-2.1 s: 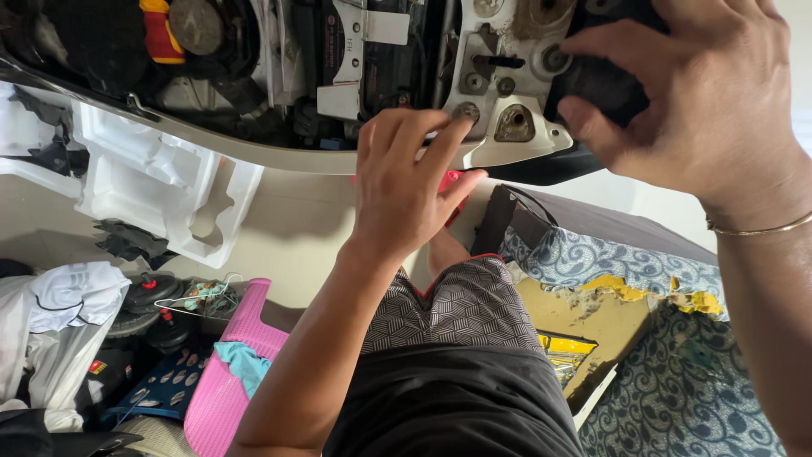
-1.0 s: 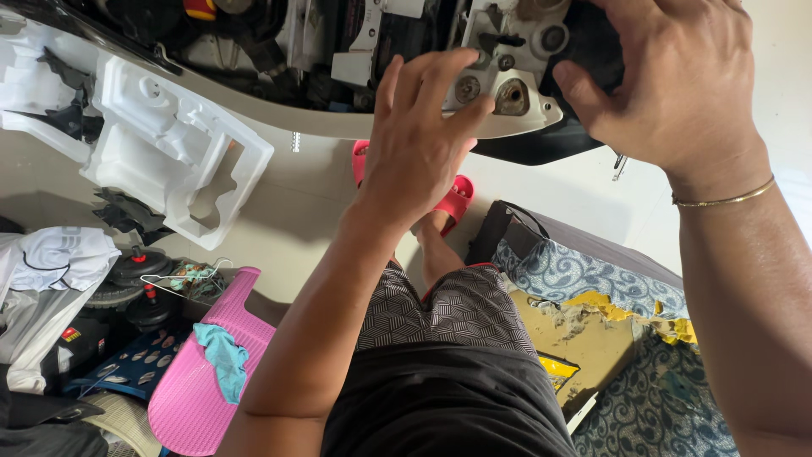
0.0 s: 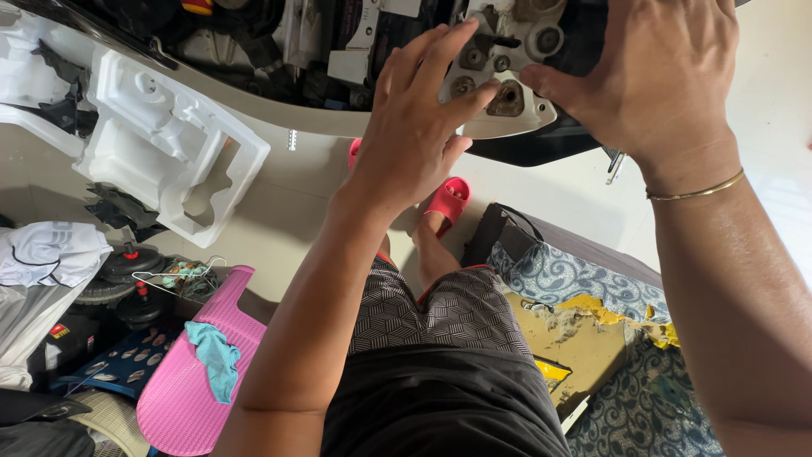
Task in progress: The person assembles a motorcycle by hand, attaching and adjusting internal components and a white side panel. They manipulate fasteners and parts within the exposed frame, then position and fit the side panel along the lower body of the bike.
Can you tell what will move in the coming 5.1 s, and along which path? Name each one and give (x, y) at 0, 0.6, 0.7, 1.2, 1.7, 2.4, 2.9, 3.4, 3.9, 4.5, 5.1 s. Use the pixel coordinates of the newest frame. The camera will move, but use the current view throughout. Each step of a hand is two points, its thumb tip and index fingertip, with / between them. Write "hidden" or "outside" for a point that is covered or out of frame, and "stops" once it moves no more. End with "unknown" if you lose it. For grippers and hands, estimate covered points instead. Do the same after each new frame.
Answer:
long white side panel: (320, 122) (315, 122) (315, 122) (314, 122) (313, 122) (313, 123) (315, 121) (290, 124) (284, 118) (289, 111) (299, 113)
left hand: (469, 136)/(495, 92) (471, 142)/(489, 103) (470, 140)/(490, 103) (471, 143)/(491, 103) (471, 144)/(485, 101) (471, 145)/(482, 114) (474, 133)/(487, 104) (392, 147)/(339, 103) (239, 101)/(160, 91) (463, 143)/(461, 108) (462, 126)/(467, 95)
right hand: (548, 81)/(600, 5) (549, 87)/(600, 2) (550, 88)/(597, 4) (547, 85)/(591, 14) (543, 82)/(589, 13) (557, 91)/(584, 12) (596, 67)/(610, 27) (591, 51)/outside (491, 115)/outside (501, 100)/(509, 73) (509, 83)/(521, 79)

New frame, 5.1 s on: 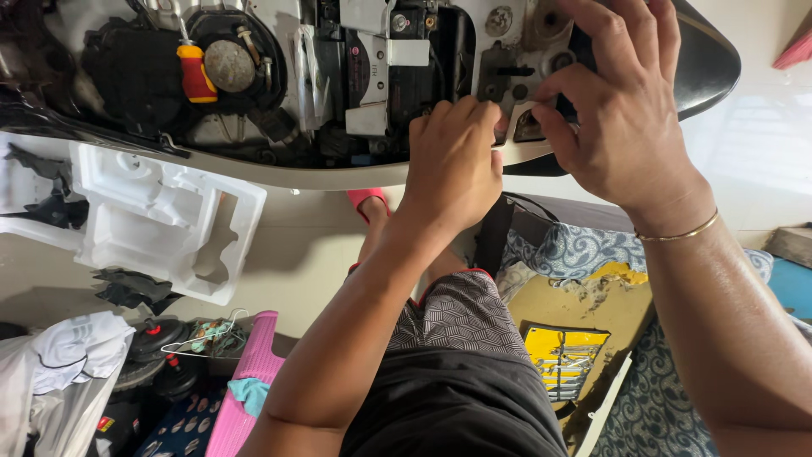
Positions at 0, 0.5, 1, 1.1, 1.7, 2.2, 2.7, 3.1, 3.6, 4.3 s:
long white side panel: (336, 179) (334, 180) (341, 176) (341, 177) (351, 177) stops
left hand: (493, 154)/(495, 127) (495, 157)/(498, 130) (495, 149)/(498, 125) (495, 150)/(498, 126) (509, 173)/(536, 92) (509, 169)/(529, 94) (510, 166)/(524, 94) (508, 164)/(517, 92) (505, 167)/(523, 103) (503, 164)/(525, 111)
right hand: (540, 112)/(552, 107) (610, 156)/(622, 146) (514, 208)/(516, 174) (519, 207)/(523, 170) (544, 201)/(551, 165) (514, 208)/(525, 146) (501, 205)/(525, 133) (505, 203)/(518, 152) (530, 204)/(530, 186) (508, 214)/(505, 195)

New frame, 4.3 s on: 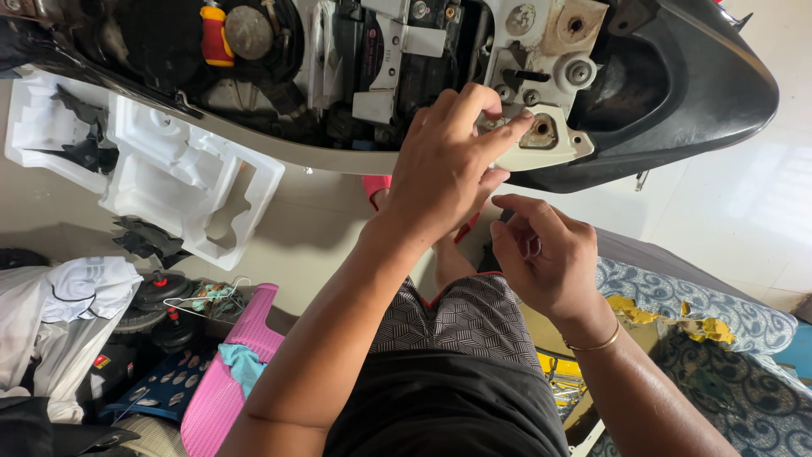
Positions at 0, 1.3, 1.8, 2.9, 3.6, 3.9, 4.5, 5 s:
long white side panel: (345, 161) (342, 163) (340, 163) (292, 168) (325, 155) (282, 161) (187, 169) (286, 186)
left hand: (503, 171)/(531, 117) (502, 174)/(527, 119) (501, 174)/(518, 121) (390, 190)/(355, 159) (234, 119)/(233, 109) (206, 124)/(221, 104) (167, 111)/(185, 86) (238, 124)/(267, 120)
right hand: (500, 224)/(499, 204) (548, 156)/(724, 55) (547, 157)/(723, 47) (558, 156)/(709, 67) (197, 90)/(164, 11) (178, 52)/outside (177, 67)/outside (211, 158)/(174, 97)

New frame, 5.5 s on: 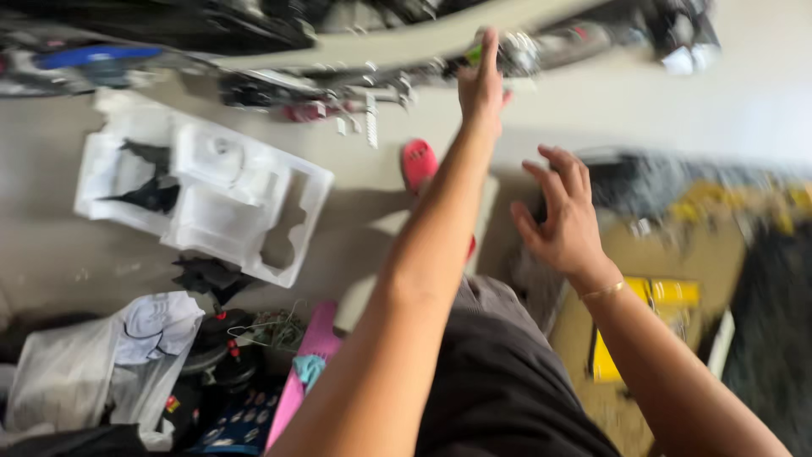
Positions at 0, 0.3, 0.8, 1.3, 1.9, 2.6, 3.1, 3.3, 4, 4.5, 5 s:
long white side panel: (425, 41) (425, 41) (475, 25) (497, 15) (549, 5) outside outside outside outside outside outside
left hand: (491, 49)/(479, 64) (522, 132)/(513, 127) (397, 77)/(393, 22) (439, 52)/outside (583, 13)/outside (603, 2)/outside outside outside outside outside outside
right hand: (519, 208)/(529, 168) (566, 251)/(568, 246) (455, 60)/(449, 70) (487, 25)/(470, 58) (581, 25)/outside (549, 48)/(627, 7) (598, 94)/(647, 31) (639, 72)/(671, 3) (634, 10)/outside outside outside

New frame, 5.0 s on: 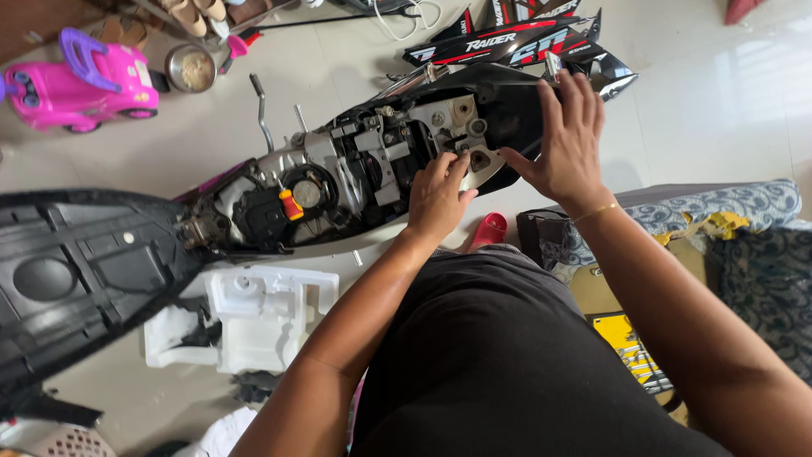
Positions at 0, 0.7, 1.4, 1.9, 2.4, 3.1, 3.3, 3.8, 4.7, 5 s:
long white side panel: (381, 234) (384, 234) (375, 237) (361, 240) (364, 241) (359, 242) (362, 240) (351, 243) (350, 240) (338, 245)
left hand: (476, 194)/(468, 154) (477, 195)/(471, 157) (475, 197)/(470, 162) (473, 185)/(472, 162) (473, 182)/(471, 156) (473, 183)/(470, 163) (474, 180)/(471, 167) (473, 182)/(468, 170) stops
right hand: (502, 152)/(543, 81) (498, 159)/(533, 85) (498, 166)/(532, 87) (498, 166)/(530, 87) (500, 160)/(528, 85) (498, 160)/(528, 85) (498, 160)/(528, 86) (475, 173)/(531, 80) (494, 162)/(529, 86) (487, 168)/(530, 87)

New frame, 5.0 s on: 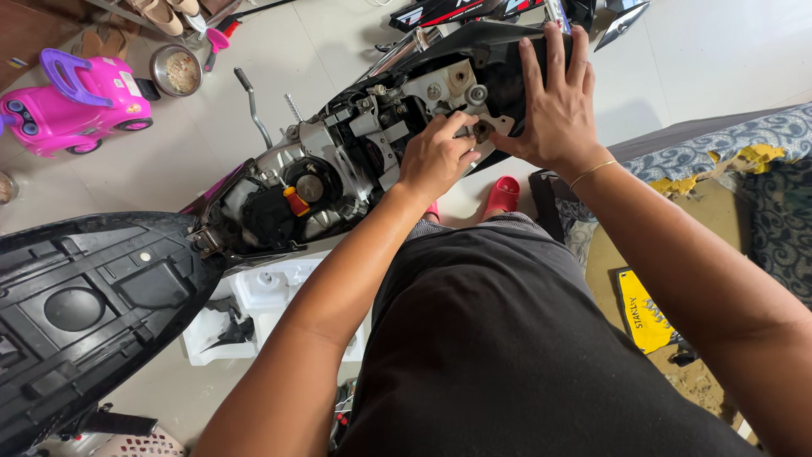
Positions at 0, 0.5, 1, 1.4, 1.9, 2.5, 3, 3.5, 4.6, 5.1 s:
long white side panel: (349, 236) (344, 238) (368, 230) (382, 220) (386, 218) (392, 214) stops
left hand: (477, 157)/(472, 147) (476, 156)/(475, 145) (477, 158)/(473, 147) (477, 158)/(475, 142) (486, 151)/(480, 117) (355, 190)/(342, 176) (404, 299)/(378, 294) (469, 373)/(449, 363) outside (400, 321)/(407, 308)
right hand: (493, 138)/(530, 42) (482, 150)/(531, 39) (509, 135)/(527, 46) (572, 92)/(589, 33) (541, 183)/(542, 165) (468, 222)/(466, 211) (455, 229)/(447, 227) (521, 339)/(511, 330) (503, 434)/(495, 425) (454, 304)/(447, 288)

